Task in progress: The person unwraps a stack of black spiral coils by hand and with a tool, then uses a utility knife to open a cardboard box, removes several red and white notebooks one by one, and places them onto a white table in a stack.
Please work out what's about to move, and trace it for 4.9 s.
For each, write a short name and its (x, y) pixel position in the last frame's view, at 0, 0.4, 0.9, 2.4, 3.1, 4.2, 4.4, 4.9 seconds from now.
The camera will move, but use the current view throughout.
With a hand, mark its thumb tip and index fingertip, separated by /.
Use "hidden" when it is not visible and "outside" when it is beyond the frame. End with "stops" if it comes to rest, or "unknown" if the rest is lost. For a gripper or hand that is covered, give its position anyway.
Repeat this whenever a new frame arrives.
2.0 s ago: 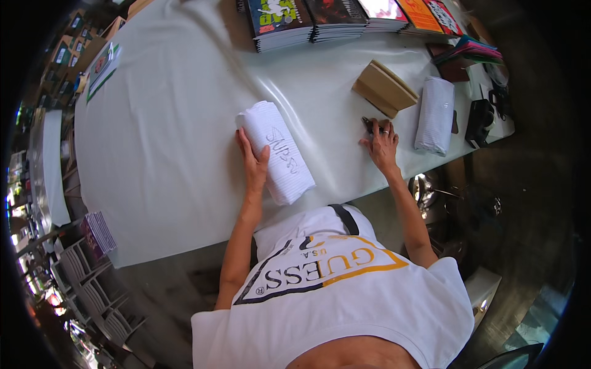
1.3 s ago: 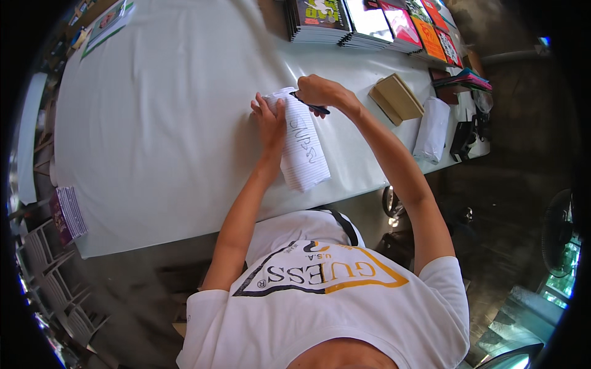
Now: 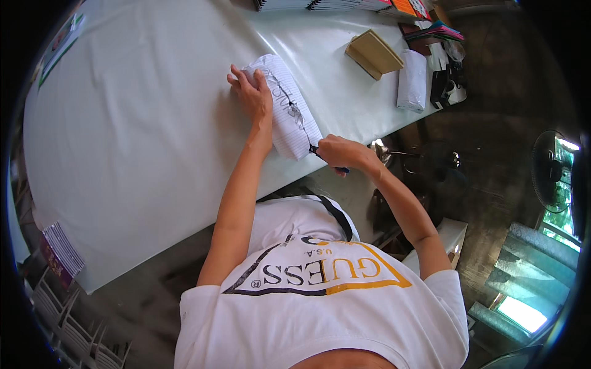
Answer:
white lined paper wrapper: (285, 106) (289, 105) (280, 109) (283, 108) (284, 107) (281, 116) (278, 118) (275, 119)
blue-handled cutting pliers: (329, 160) (355, 107) (349, 109) (312, 114) (349, 108) (358, 109) stops
left hand: (260, 70)/(231, 66) (291, 93)/(245, 80) (272, 100)/(248, 78) (290, 120)/(254, 87) (280, 97)/(245, 79) (268, 81)/(248, 62) (258, 83)/(245, 66) (270, 74)/(242, 59)
right hand: (327, 153)/(337, 161) (347, 108)/(353, 112) (284, 103)/(290, 81) (301, 104)/(300, 105) (344, 102)/(344, 92) (282, 68)/(276, 57) (280, 66)/(276, 62) (276, 63)/(271, 65)

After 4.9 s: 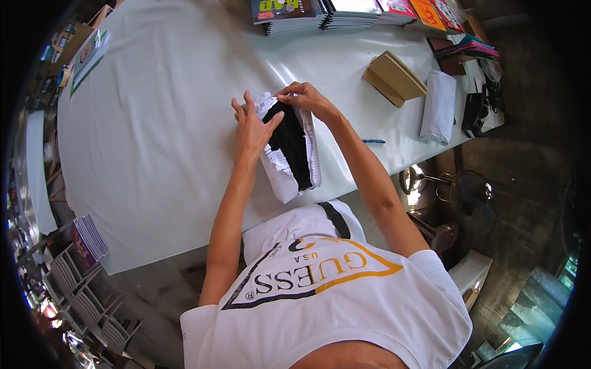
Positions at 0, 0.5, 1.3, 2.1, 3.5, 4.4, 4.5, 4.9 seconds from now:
white lined paper wrapper: (278, 155) (268, 161) (256, 140) (243, 149) (236, 141) (233, 147) (231, 150) (239, 139)
bundle of black spiral coils: (290, 140) (276, 143) (284, 145) (284, 148) (280, 147) (278, 156) (279, 161) (284, 164)
left hand: (273, 110)/(247, 93) (248, 109)/(243, 104) (253, 169)/(256, 173) (266, 113)/(248, 95) (267, 145)/(268, 138) (257, 148)/(263, 145) (252, 151)/(261, 149) (246, 155)/(263, 150)
right hand: (280, 97)/(277, 98) (277, 87)/(275, 95) (312, 153)/(307, 152) (292, 131)/(299, 118) (304, 103)/(287, 122) (300, 109)/(282, 126) (298, 112)/(279, 130) (302, 113)/(278, 132)

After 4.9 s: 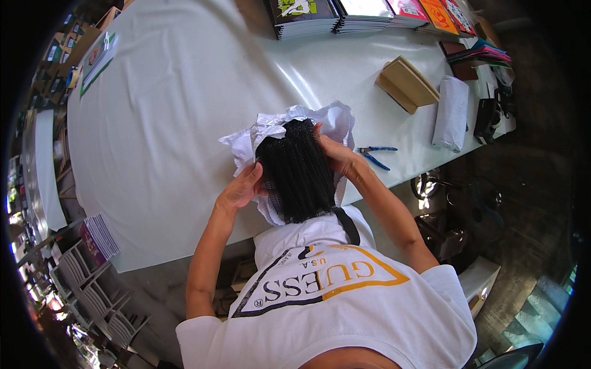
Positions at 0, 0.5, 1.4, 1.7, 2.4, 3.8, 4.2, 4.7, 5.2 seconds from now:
white lined paper wrapper: (252, 147) (255, 143) (287, 120) (317, 136) hidden (262, 131) (259, 78) (232, 67) (261, 82)
bundle of black spiral coils: (297, 172) (297, 172) (290, 170) (290, 170) (214, 172) (351, 141) stops
left hand: (260, 162)/(276, 156) (259, 158)/(268, 156) (259, 182)/(271, 159) (285, 177)/(281, 158) (244, 154)/(208, 117) (301, 168)/(288, 134) (249, 133)/(275, 101) (227, 114)/(228, 103) (267, 134)/(263, 130)
right hand: (316, 121)/(291, 139) (313, 123)/(291, 139) (324, 126)/(293, 145) (294, 178)/(290, 138) (263, 183)/(178, 100) (388, 154)/(385, 146) (414, 146)/(410, 141) (423, 112)/(420, 99) (411, 89)/(413, 72)

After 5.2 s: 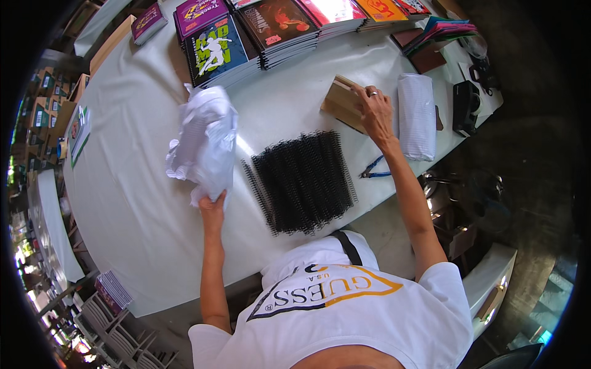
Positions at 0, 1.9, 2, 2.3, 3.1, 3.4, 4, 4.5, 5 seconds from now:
white lined paper wrapper: (206, 143) (288, 98) stops
bundle of black spiral coils: (303, 183) (303, 183) (303, 183) (303, 183) (330, 162) (328, 167) stops
blue-handled cutting pliers: (373, 170) (373, 170) (373, 170) (373, 170) (384, 132) (396, 132) (390, 122) (399, 112) (410, 100)
tan wooden stand: (351, 103) (203, 198) (197, 204) (199, 214) (201, 209) stops
left hand: (222, 192)/(219, 187) (161, 198)/(171, 182) (162, 212)/(170, 196) (242, 245)/(239, 232) (332, 189)/(302, 167) (313, 196)/(284, 177) (241, 285)/(225, 279) (256, 292)/(237, 292) (300, 305)/(291, 307)
right hand: (361, 105)/(356, 86) (222, 222)/(198, 224) (213, 224)/(188, 229) (210, 210)/(192, 204) (377, 147)/(370, 132) (387, 138)/(379, 128) (390, 140)/(388, 133) (393, 106)/(393, 101) (398, 65)/(394, 57)

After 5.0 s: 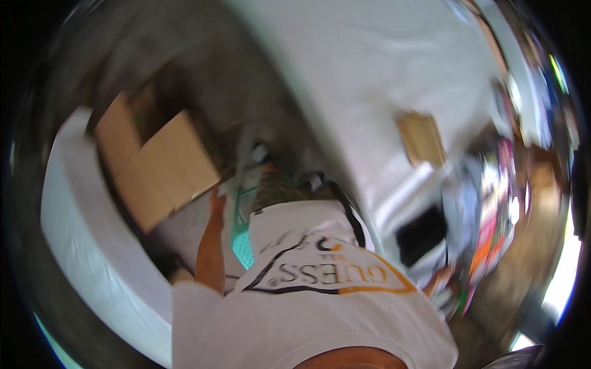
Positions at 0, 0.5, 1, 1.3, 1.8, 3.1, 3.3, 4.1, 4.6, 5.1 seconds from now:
blue-handled cutting pliers: (427, 272) (439, 279) (463, 263) (443, 228) hidden (145, 107) (144, 115) (143, 122) (148, 132) (160, 148)
left hand: (221, 195)/(212, 183) (324, 159)/(343, 155) (345, 175)/(364, 173) (352, 178)/(370, 177) (308, 170)/(330, 161) (242, 172)/(225, 173) (234, 149)/(218, 153) (232, 145)/(219, 154) (223, 144)/(209, 155) (233, 139)/(221, 150)
right hand: (442, 264)/(446, 262) (439, 286)/(435, 274) (459, 257)/(462, 258) (441, 226)/(442, 224) (442, 263)/(444, 262) (146, 112)/(154, 108) (146, 120)/(152, 115) (146, 126)/(151, 122) (156, 131)/(158, 127) (168, 145)/(167, 144)

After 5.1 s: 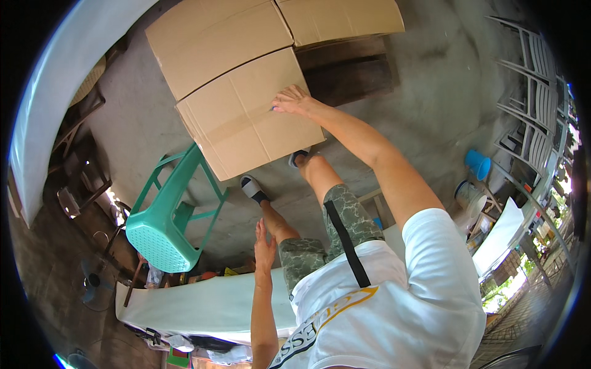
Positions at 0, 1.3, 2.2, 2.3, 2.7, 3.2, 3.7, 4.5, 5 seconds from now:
blue-handled cutting pliers: (275, 108) (311, 100) (332, 160) (313, 131) (228, 155) (215, 155) (220, 156) (259, 135) (256, 117)
left hand: (273, 237)/(261, 218) (268, 188)/(261, 167) (278, 212)/(276, 196) (277, 208)/(277, 192) (272, 211)/(267, 194) (250, 225)/(251, 208) (234, 232)/(242, 214) (228, 231)/(240, 215) (220, 212)/(227, 191)
right hand: (276, 110)/(278, 105) (305, 107)/(309, 105) (325, 164)/(329, 163) (302, 138)/(305, 140) (221, 154)/(227, 159) (207, 152)/(212, 158) (211, 157)/(224, 158) (243, 135)/(246, 135) (252, 106)/(256, 107)

